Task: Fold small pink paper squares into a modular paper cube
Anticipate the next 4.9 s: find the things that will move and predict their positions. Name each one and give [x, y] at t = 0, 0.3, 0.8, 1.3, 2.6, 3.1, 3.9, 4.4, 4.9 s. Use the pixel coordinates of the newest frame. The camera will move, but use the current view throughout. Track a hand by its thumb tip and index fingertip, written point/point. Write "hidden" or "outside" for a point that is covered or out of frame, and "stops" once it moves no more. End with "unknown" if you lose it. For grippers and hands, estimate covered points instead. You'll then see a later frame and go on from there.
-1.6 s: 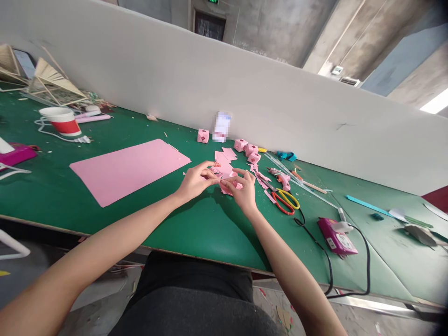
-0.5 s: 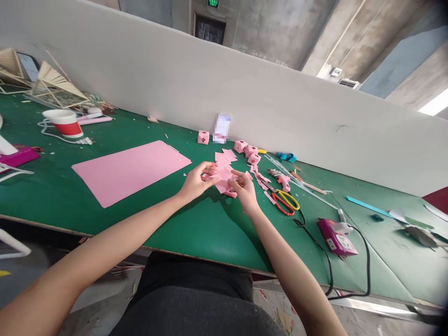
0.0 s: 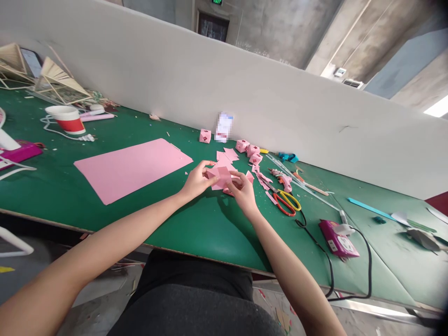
creased pink paper square: [221, 176] [222, 178] [222, 178] [222, 178] [221, 183] [221, 184] stops
left hand: [220, 178]/[215, 165] [218, 178]/[217, 166] [218, 178]/[219, 167] [220, 176]/[219, 165] [221, 181]/[221, 175] [222, 179]/[219, 172] [224, 178]/[218, 167] [222, 177]/[218, 169] [223, 179]/[220, 171]
right hand: [226, 180]/[228, 174] [226, 180]/[227, 179] [226, 179]/[228, 184] [226, 180]/[229, 182] [227, 180]/[224, 181] stops

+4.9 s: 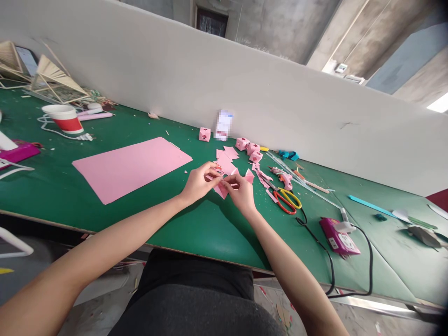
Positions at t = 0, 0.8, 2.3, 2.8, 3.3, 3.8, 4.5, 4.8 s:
creased pink paper square: [222, 186] [221, 172] [218, 176] [220, 177] [224, 178] [225, 180] stops
left hand: [223, 177]/[220, 169] [217, 169]/[213, 164] [220, 178]/[217, 170] [220, 181]/[216, 172] [222, 181]/[218, 171] [226, 182]/[223, 172] [224, 188]/[226, 177] [224, 182]/[222, 174]
right hand: [222, 180]/[223, 182] [226, 178]/[224, 176] [223, 185]/[221, 189] [223, 183]/[222, 191] [232, 171]/[224, 177] [224, 181]/[223, 181] [227, 186]/[227, 186] [225, 180]/[224, 181]

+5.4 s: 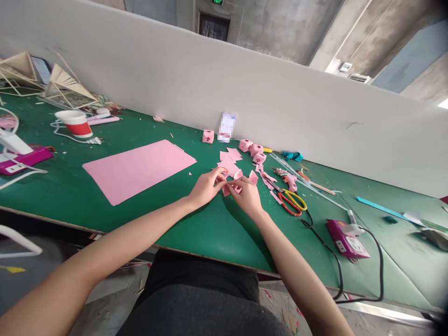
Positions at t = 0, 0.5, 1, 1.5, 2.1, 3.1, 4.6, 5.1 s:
left hand: [226, 183]/[229, 173] [225, 184]/[228, 174] [224, 183]/[225, 172] [225, 183]/[226, 170] [216, 176]/[215, 163] [224, 181]/[226, 167] [225, 183]/[227, 173] [215, 174]/[215, 164]
right hand: [229, 185]/[226, 186] [229, 185]/[229, 188] [235, 183]/[236, 186] [228, 184]/[227, 187] [235, 181]/[236, 185] [227, 182]/[228, 181] [227, 184]/[228, 189] [232, 180]/[236, 188]

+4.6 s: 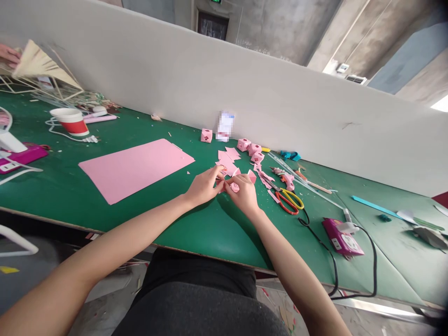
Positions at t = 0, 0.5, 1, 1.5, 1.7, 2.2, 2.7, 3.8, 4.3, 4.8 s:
creased pink paper square: [228, 185] [229, 183] [224, 183] [224, 179] [224, 176] [220, 172] [219, 174] [221, 183] [221, 183] [220, 179]
folded pink paper square: hidden hidden hidden hidden [237, 176] [237, 176] [237, 176] [238, 179] [234, 182] [230, 182]
left hand: [223, 182]/[225, 172] [213, 173]/[214, 163] [223, 179]/[223, 168] [225, 175]/[220, 167] [220, 167]/[219, 166] [218, 175]/[218, 166] [217, 173]/[217, 162] [219, 177]/[223, 170] [224, 175]/[222, 167] [227, 178]/[222, 171]
right hand: [225, 183]/[226, 188] [230, 179]/[234, 187] [227, 178]/[227, 183] [228, 177]/[228, 185] [231, 175]/[230, 184] [238, 171]/[234, 181] [248, 177]/[246, 176] [234, 184]/[242, 179] [227, 184]/[231, 171] [223, 188]/[225, 174]

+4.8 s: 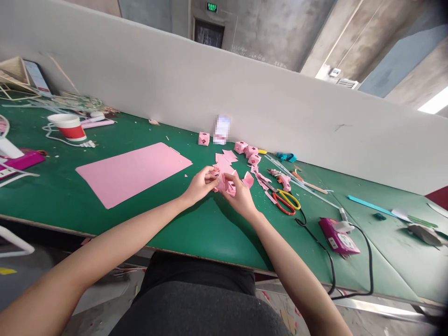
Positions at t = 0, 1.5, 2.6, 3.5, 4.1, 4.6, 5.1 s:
right hand: [220, 190]/[221, 176] [227, 182]/[225, 179] [227, 182]/[226, 176] [230, 177]/[230, 180] [224, 182]/[231, 189] [228, 178]/[233, 187] [231, 175]/[231, 188]

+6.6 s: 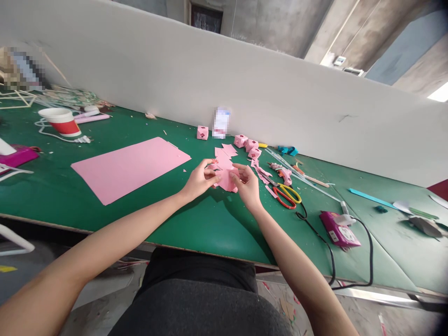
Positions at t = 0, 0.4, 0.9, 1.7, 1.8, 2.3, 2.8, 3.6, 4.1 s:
right hand: [231, 173]/[232, 166] [223, 177]/[222, 171] [225, 176]/[224, 174] [225, 176]/[224, 175] [225, 176]/[224, 175] [225, 175]/[228, 168] [235, 171]/[234, 164] [227, 176]/[224, 174] [228, 178]/[226, 179]

